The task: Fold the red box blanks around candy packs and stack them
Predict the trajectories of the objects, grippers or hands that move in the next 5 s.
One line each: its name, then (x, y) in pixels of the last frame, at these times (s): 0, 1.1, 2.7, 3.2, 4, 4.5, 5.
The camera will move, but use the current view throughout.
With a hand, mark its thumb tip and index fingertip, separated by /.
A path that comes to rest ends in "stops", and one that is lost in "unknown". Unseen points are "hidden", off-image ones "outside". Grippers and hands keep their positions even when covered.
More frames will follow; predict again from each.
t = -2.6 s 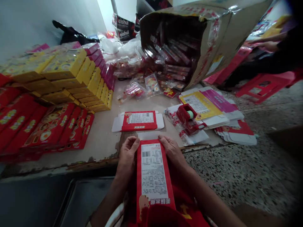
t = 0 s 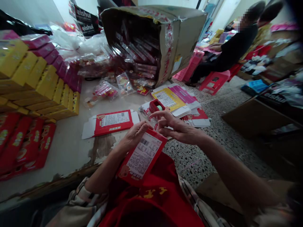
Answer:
red cardboard candy box: (143, 156) (69, 138) (95, 124) (89, 126) (81, 128) (77, 132) (75, 140)
clear-wrapped candy pack: (105, 90) (99, 90) (93, 112) hidden hidden hidden hidden
left hand: (150, 123)/(151, 131) (71, 156)/(72, 148) (120, 133)/(94, 112) (88, 127)/(80, 119) (78, 125)/(84, 130) (80, 126)/(81, 127) (79, 130)/(79, 127)
right hand: (161, 132)/(152, 118) (99, 98)/(91, 92) (92, 120)/(107, 127) (104, 116)/(110, 101) (104, 119)/(106, 126) (97, 122)/(89, 120) (96, 127)/(94, 122)

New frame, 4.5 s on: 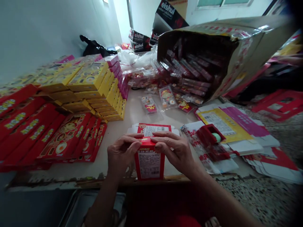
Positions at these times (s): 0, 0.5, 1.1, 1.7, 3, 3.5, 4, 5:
red cardboard candy box: (150, 160) (150, 167) (160, 171) (200, 206) outside (49, 138) (66, 132) (66, 132)
red cardboard candy box: (154, 129) (154, 129) (154, 129) (154, 129) (154, 129) (154, 129) (156, 135) (161, 138)
left hand: (140, 143)/(139, 143) (141, 149)/(141, 146) (153, 149)/(145, 148) (194, 170)/(191, 172) outside/(210, 190) (41, 161)/(43, 147) (154, 143)/(154, 126) (163, 143)/(165, 139)
right hand: (157, 144)/(150, 140) (157, 151)/(154, 144) (216, 147)/(217, 122) (242, 155)/(242, 158) unknown

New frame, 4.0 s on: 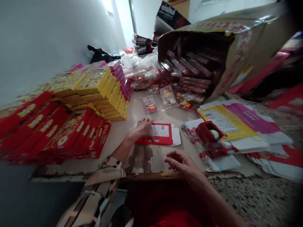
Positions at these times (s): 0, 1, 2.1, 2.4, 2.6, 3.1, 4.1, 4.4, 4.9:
red cardboard candy box: (155, 133) (158, 135) (159, 165) (158, 157) (172, 156) (169, 189) (169, 187) (174, 192) (177, 193)
left hand: (154, 141)/(154, 124) (160, 140)/(162, 136) (166, 158)/(169, 150) (166, 148)/(159, 149) (168, 140)/(167, 142) (152, 157)/(152, 150) (163, 153)/(162, 156) (166, 171)/(165, 163) (172, 161)/(163, 160)
right hand: (167, 157)/(168, 158) (170, 142)/(177, 132) (166, 167)/(162, 162) (171, 158)/(174, 150) (181, 152)/(194, 134) (171, 159)/(168, 148) (172, 156)/(174, 157) (179, 169)/(176, 162) (230, 143)/(229, 147)

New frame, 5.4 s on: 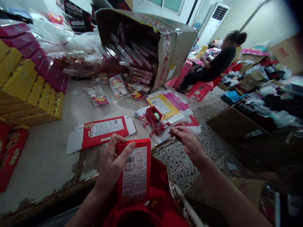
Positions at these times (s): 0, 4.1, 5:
red cardboard candy box: (134, 172) (76, 143) (90, 149)
clear-wrapped candy pack: (98, 96) (87, 126) hidden
left hand: (134, 143)/(127, 145) (90, 147)/(75, 131) (72, 134)/(55, 128)
right hand: (169, 127)/(170, 130) (95, 122)/(100, 97) (104, 124)/(102, 114)

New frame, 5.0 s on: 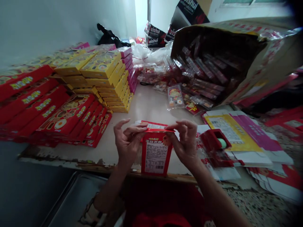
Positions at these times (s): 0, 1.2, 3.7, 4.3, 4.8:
red cardboard candy box: (156, 152) (157, 158) (153, 194) (63, 110) (63, 110)
red cardboard candy box: (154, 125) (154, 125) (154, 125) (154, 125) (158, 137)
left hand: (146, 132)/(138, 123) (158, 150)/(153, 141) outside/(160, 208) (135, 144)/(139, 135) (155, 136)/(157, 125)
right hand: (170, 132)/(173, 124) (170, 149)/(164, 141) (196, 160)/(195, 162) (175, 167)/(178, 169) (174, 142)/(180, 138)

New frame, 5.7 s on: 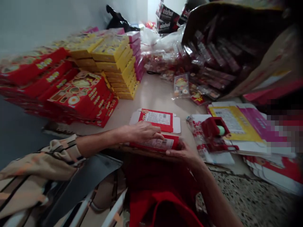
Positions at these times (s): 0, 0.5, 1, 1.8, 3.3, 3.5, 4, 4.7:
red cardboard candy box: (154, 143) (152, 142) (163, 149) (157, 162) (171, 158) (179, 166) (181, 172) (175, 169)
left hand: (159, 142)/(161, 141) (164, 135)/(160, 133) (160, 126)/(148, 118) (151, 130)/(152, 132) (176, 136)/(170, 133) (191, 142)/(182, 141) (207, 144)/(197, 149) (201, 167)/(191, 150)
right hand: (165, 152)/(160, 142) (162, 141)/(159, 138) (170, 132)/(178, 116) (167, 133)/(164, 133) (244, 149)/(244, 153) (238, 157)/(235, 161) (232, 165)/(231, 169) (192, 155)/(190, 141)

